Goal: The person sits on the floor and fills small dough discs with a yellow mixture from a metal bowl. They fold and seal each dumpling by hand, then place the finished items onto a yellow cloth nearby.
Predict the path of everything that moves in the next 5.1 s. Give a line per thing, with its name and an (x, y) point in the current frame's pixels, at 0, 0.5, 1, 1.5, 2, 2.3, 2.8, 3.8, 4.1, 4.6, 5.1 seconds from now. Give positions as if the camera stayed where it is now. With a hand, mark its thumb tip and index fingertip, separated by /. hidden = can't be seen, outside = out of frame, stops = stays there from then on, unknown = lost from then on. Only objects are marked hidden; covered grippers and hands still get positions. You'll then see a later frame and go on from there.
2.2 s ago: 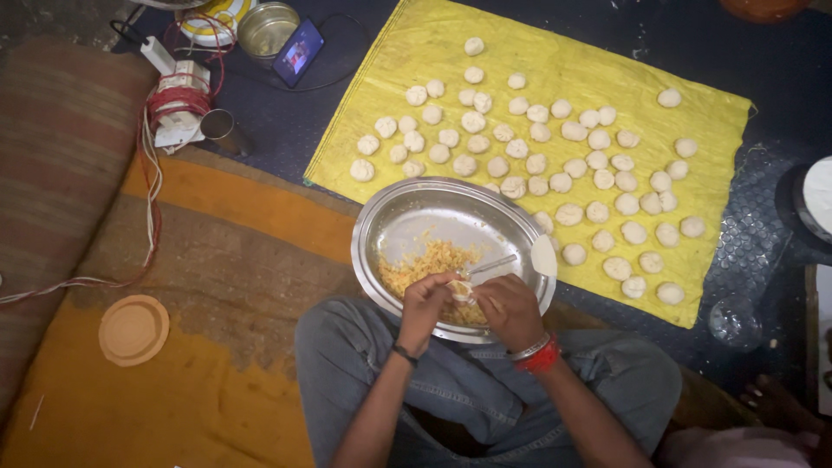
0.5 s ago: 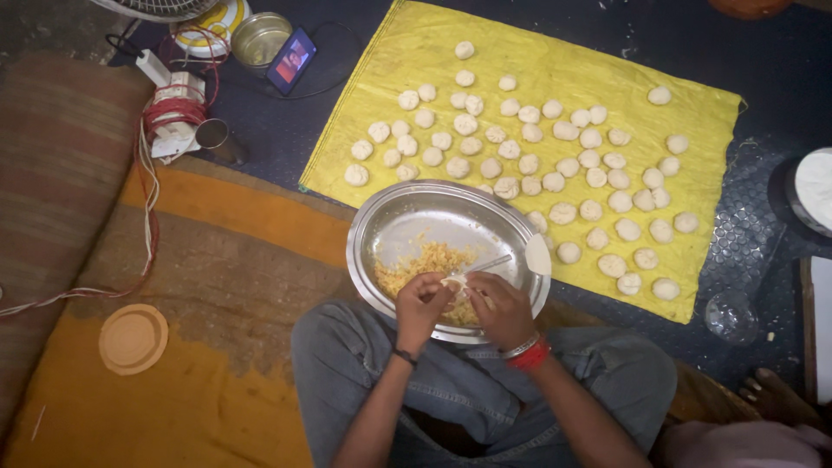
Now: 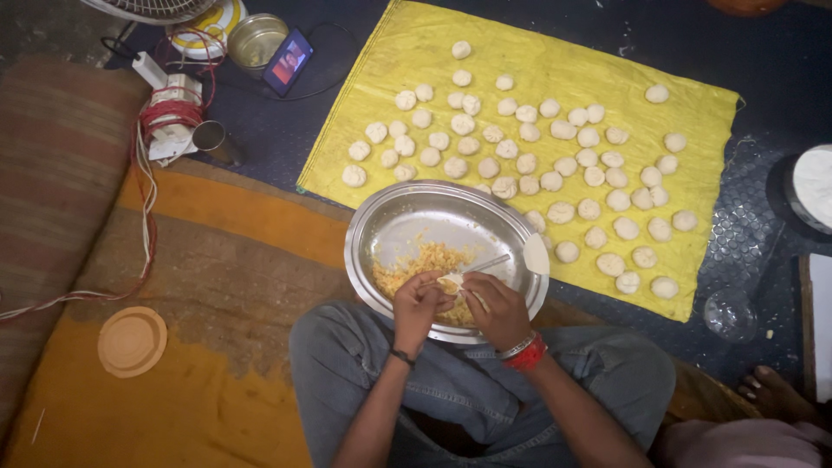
left hand: (437, 287)/(442, 275) (441, 287)/(444, 281) (447, 287)/(448, 280) (449, 291)/(454, 284) (446, 294)/(456, 278) (455, 296)/(452, 273) (455, 292)/(449, 273) (459, 295)/(456, 272) (449, 287)/(447, 272) (455, 292)/(453, 276) (446, 287)/(453, 270)

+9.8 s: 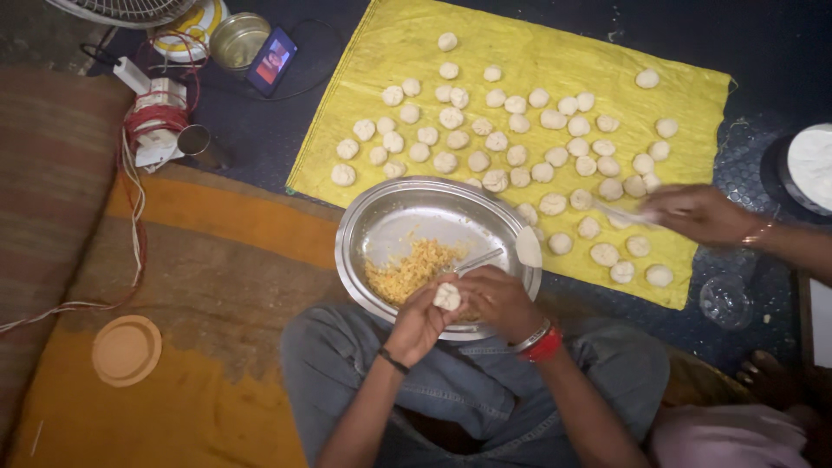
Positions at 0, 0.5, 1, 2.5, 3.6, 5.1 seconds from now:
right hand: (465, 295)/(458, 286) (449, 296)/(446, 289) (452, 298)/(450, 282) (463, 296)/(450, 284) (467, 301)/(448, 288) (449, 306)/(452, 286)

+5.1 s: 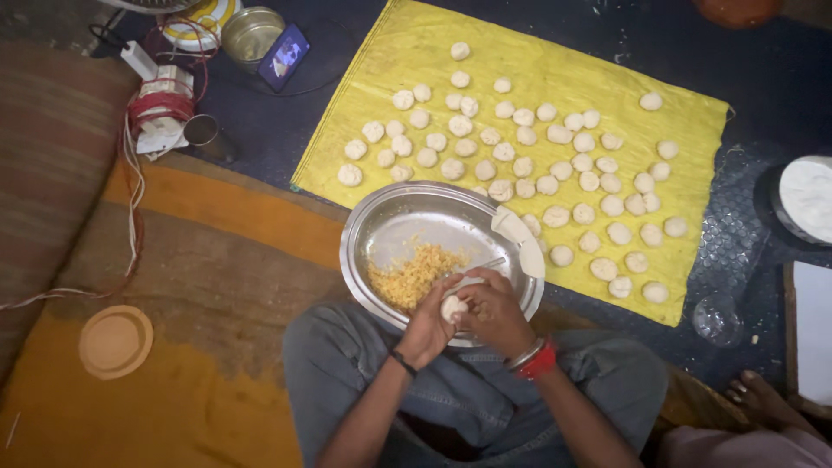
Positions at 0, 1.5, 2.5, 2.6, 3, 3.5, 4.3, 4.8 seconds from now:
filled dough dumpling: (454, 308) (490, 106) stops
flat dough disc: (532, 259) (535, 261) (471, 290) (451, 306) (450, 304) (406, 279) (377, 274) (397, 272)
metal spoon: (484, 266) (484, 266) (484, 266) (484, 266) (484, 266) (468, 278) (454, 284) (464, 271)
left hand: (435, 279)/(462, 276) (435, 283)/(454, 285) (431, 283)/(451, 283) (431, 281)/(455, 282) (439, 288)/(444, 277) (395, 275)/(400, 254) (358, 264)/(371, 248) (386, 268)/(394, 256)
right hand: (457, 312)/(461, 293) (535, 241)/(545, 266) (475, 288)/(472, 268) (463, 298)/(460, 276) (473, 305)/(468, 269) (483, 276)/(478, 276) (462, 284)/(456, 282) (479, 277)/(473, 275)

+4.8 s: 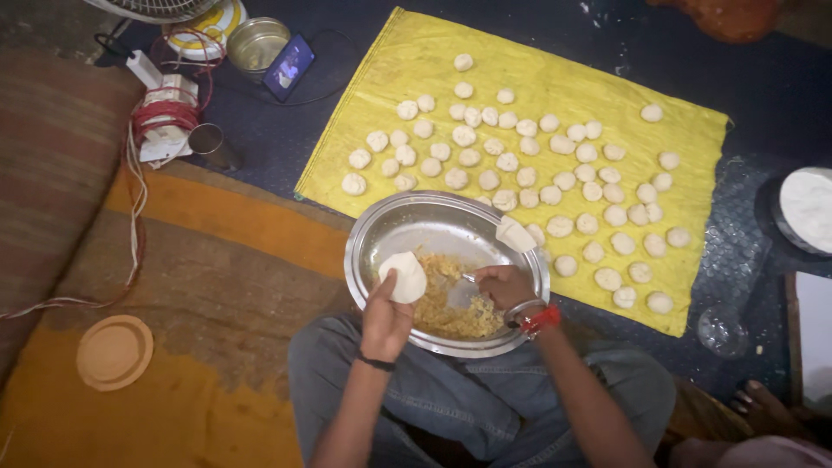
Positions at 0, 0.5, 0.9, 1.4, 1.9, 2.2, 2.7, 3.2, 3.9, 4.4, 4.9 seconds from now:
flat dough disc: (403, 277) (428, 283) (415, 280) (405, 283) (421, 287) (418, 286) (431, 288) (437, 296) stops
metal spoon: (467, 277) (453, 283) (470, 267) (463, 271) (455, 275) (453, 275) (466, 285) (491, 273) stops
left hand: (392, 273)/(400, 261) (399, 273)/(422, 262) (391, 275)/(411, 263) (396, 276)/(398, 260) (396, 273)/(419, 265) (398, 273)/(414, 265) (417, 276)/(426, 269) (427, 280)/(436, 274) (446, 295)/(440, 279) (452, 303)/(450, 285) (428, 282)/(442, 280)
right hand: (481, 282)/(475, 280) (468, 295)/(459, 283) (488, 287)/(481, 276) (465, 302)/(458, 299) (470, 289)/(462, 279) (469, 292)/(460, 279) (475, 304)/(473, 278) (459, 309)/(456, 288) (460, 303)/(461, 296) stops

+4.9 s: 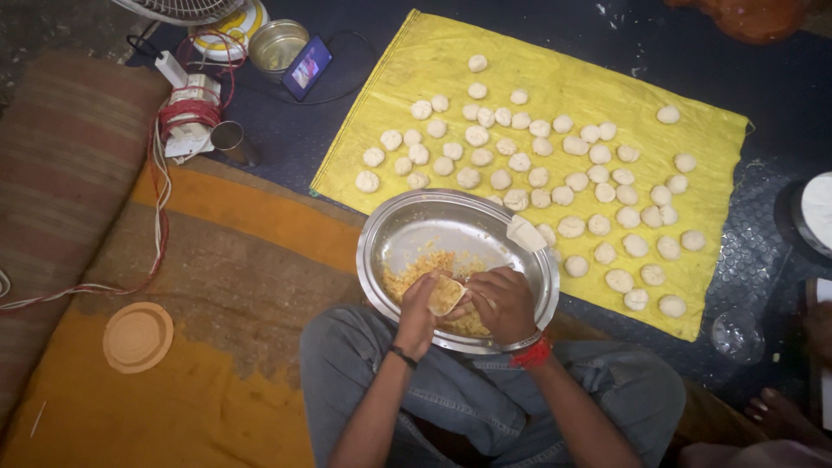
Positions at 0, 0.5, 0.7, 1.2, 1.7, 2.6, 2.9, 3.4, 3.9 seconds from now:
left hand: (435, 277)/(449, 276) (450, 289)/(453, 278) (457, 291)/(455, 279) (456, 299)/(460, 290) (449, 292)/(460, 287) (456, 298)/(459, 287) (455, 294)/(453, 286) (454, 297)/(463, 295) (455, 300)/(457, 293)

